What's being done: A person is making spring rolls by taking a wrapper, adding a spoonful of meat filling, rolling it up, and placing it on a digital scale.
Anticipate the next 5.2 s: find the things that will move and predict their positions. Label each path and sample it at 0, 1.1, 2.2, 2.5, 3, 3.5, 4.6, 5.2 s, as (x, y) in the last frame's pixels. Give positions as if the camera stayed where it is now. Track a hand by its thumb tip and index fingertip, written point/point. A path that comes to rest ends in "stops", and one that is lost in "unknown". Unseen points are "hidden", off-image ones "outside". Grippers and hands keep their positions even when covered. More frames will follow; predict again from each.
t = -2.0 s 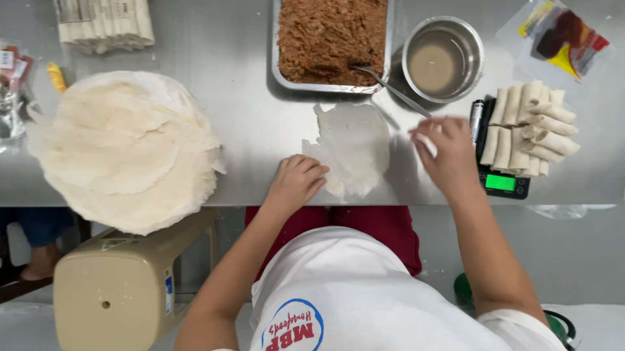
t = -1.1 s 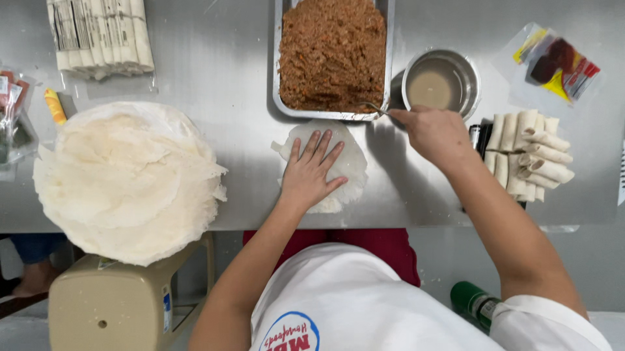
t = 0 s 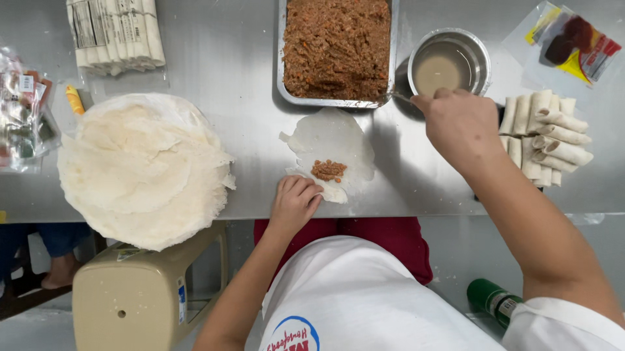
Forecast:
metal fork: (400, 97) (396, 96) (401, 120) stops
spring roll wrapper: (330, 154) (334, 162) (321, 156) (336, 153) (334, 152) (336, 153) (334, 178) (330, 176)
left hand: (318, 195)/(320, 191) (325, 176)/(324, 173) (299, 175)/(303, 169) (333, 181)/(341, 177) (335, 176)/(336, 145) (332, 179)/(344, 168) (333, 206)/(339, 195) (328, 180)/(325, 179)
right hand: (437, 113)/(422, 111) (399, 125)/(392, 112) (315, 176)/(310, 167) (348, 182)/(340, 154) (336, 181)/(338, 155) (446, 95)/(458, 88) (344, 204)/(342, 197) (338, 188)/(336, 180)

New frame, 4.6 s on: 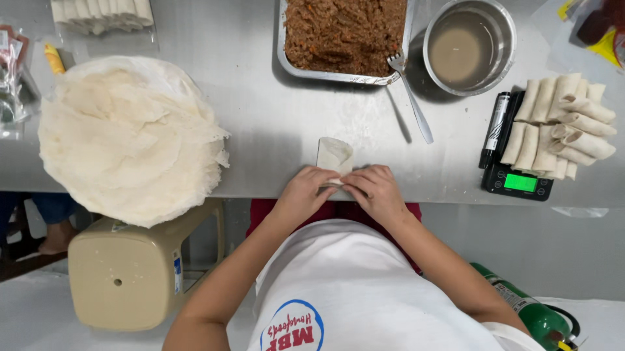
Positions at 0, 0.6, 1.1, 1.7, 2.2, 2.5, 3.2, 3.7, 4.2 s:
spring roll wrapper: (335, 161) (332, 158) (336, 150) (352, 171) (526, 185) (597, 128) hidden hidden hidden
torn spring roll wrapper: hidden hidden hidden hidden hidden hidden (140, 148) (284, 215) (307, 125)
left hand: (333, 189)/(339, 178) (328, 162)/(325, 161) (326, 151)/(323, 145) (343, 177)/(348, 163) (435, 207)/(444, 179) (394, 196)/(398, 187) (186, 163)/(161, 151) (259, 147)/(273, 164) (276, 179)/(273, 174)
right hand: (344, 188)/(343, 181) (339, 171)/(336, 163) (350, 152)/(347, 144) (358, 174)/(353, 160) (530, 198)/(533, 179) (605, 138)/(608, 123) (388, 186)/(379, 181) (321, 213)/(320, 130) (367, 224)/(353, 203)

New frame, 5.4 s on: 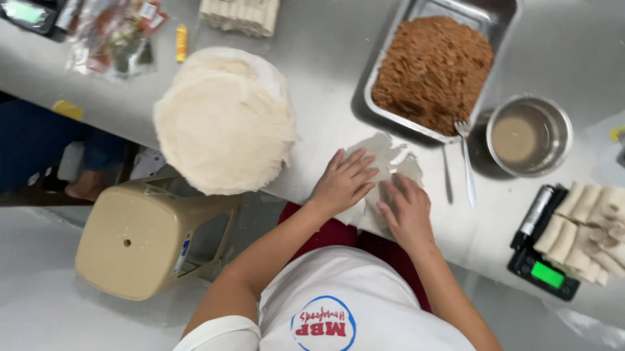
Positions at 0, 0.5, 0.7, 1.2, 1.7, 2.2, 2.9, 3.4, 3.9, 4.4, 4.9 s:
metal fork: (467, 161) (467, 161) (467, 161) (467, 161) (469, 156) (479, 143) (459, 140) (399, 197) (413, 179) (475, 156) (475, 156)
torn spring roll wrapper: (385, 171) (380, 161) (515, 67) (314, 60) stops
spring roll wrapper: hidden (220, 129) (184, 152) (355, 195) (375, 163) (395, 194) (386, 184) (386, 184) (386, 184) (389, 176) (384, 179)
left hand: (375, 187)/(379, 171) (264, 131)/(262, 131) (127, 143)/(144, 109) (331, 158)/(344, 147) (365, 204)/(369, 185) (368, 181)/(366, 171) (370, 216)/(370, 205) (377, 208)/(372, 206) (376, 213)/(371, 212) (376, 175)/(387, 169) (363, 201)/(372, 189)
right hand: (375, 208)/(382, 182) (400, 157)/(406, 153) (552, 113)/(595, 97) (429, 193)/(386, 165) (455, 186)/(478, 163) (491, 178)/(492, 158) (490, 154)/(471, 143) (428, 221)/(413, 207) (445, 205)/(430, 188) (386, 197)/(386, 183) (386, 204)/(385, 193)

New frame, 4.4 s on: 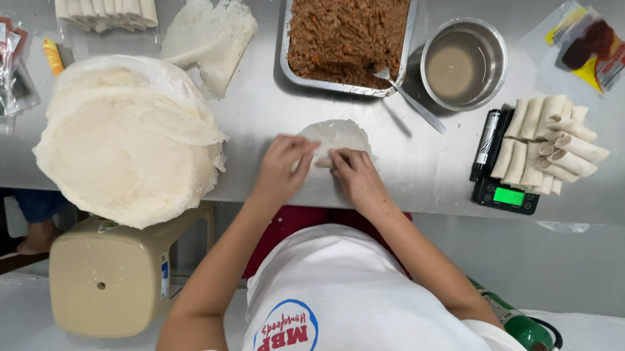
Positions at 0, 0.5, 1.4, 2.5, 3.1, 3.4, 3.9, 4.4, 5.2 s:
spring roll wrapper: (332, 146) (331, 150) (343, 148) (339, 143) (339, 182) (340, 176) (340, 173) (339, 174) (342, 152)
left hand: (314, 152)/(323, 143) (314, 179)/(318, 165) (325, 168)/(334, 167) (333, 161)/(348, 156) (339, 208)/(349, 198) (340, 202)/(347, 191) (336, 188)/(339, 175) (336, 179)/(340, 171) (336, 163)/(337, 153)
right hand: (335, 169)/(330, 154) (337, 176)/(333, 165) (326, 169)/(326, 137) (463, 97)/(460, 90) (347, 198)/(337, 157) (345, 203)/(348, 169) (343, 191)/(341, 181) (345, 181)/(343, 171) (348, 166)/(346, 153)

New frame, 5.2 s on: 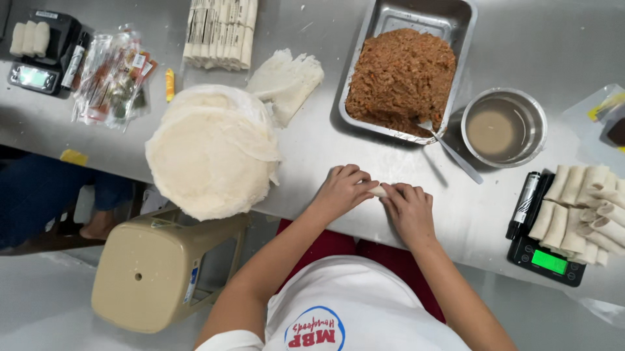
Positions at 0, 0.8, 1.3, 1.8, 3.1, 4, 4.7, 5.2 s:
torn spring roll wrapper: (286, 83) (286, 83) (286, 83) (286, 83) (286, 83) (286, 83) (328, 136) (367, 205)
spring roll wrapper: (378, 190) (465, 249) outside hidden hidden hidden hidden hidden
left hand: (372, 198)/(374, 189) (442, 247)/(450, 222) (391, 217)/(395, 211) (329, 219)/(332, 213) (321, 186)/(322, 175) (362, 180)/(359, 176) (304, 134)/(312, 135) (371, 195)/(361, 187)
right hand: (383, 203)/(382, 191) (476, 259)/(474, 243) outside unknown

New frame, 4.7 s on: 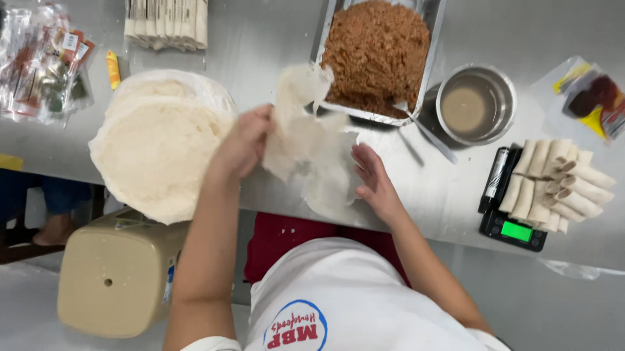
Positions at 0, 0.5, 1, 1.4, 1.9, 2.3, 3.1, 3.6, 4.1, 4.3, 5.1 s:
metal fork: (426, 132) (426, 132) (426, 132) (426, 132) (426, 132) (426, 132) (414, 122) (381, 113) (399, 155) (357, 188) (425, 125)
torn spring roll wrapper: (301, 127) (346, 196) (307, 165) (287, 78) stops
spring roll wrapper: (330, 185) (330, 185) (330, 185) (330, 185) (330, 185) (330, 185) (330, 185) (330, 185) (330, 185) (330, 185) (340, 162)
torn wrapper scrap: hidden hidden (442, 195) (423, 205) (361, 187) (360, 190) (357, 177) (357, 177) (357, 177) (357, 177) hidden
left hand: (275, 126)/(283, 126) (349, 186)/(339, 177) (313, 152)/(308, 151) (308, 146)/(301, 129) (317, 174)/(324, 166) (346, 223)/(343, 212) (329, 219)/(328, 213) (335, 211)/(329, 212) (332, 210)/(329, 210) (333, 210)/(329, 209) (335, 175)/(333, 173)
right hand: (358, 189)/(360, 149) (360, 182)/(357, 182) (461, 180)/(451, 177) (430, 200)/(424, 195) (345, 213)/(339, 188) (379, 175)/(368, 160) (416, 147)/(416, 133) (411, 125)/(393, 120) (428, 174)/(410, 167) (386, 209)/(369, 197) (345, 193)/(340, 183)

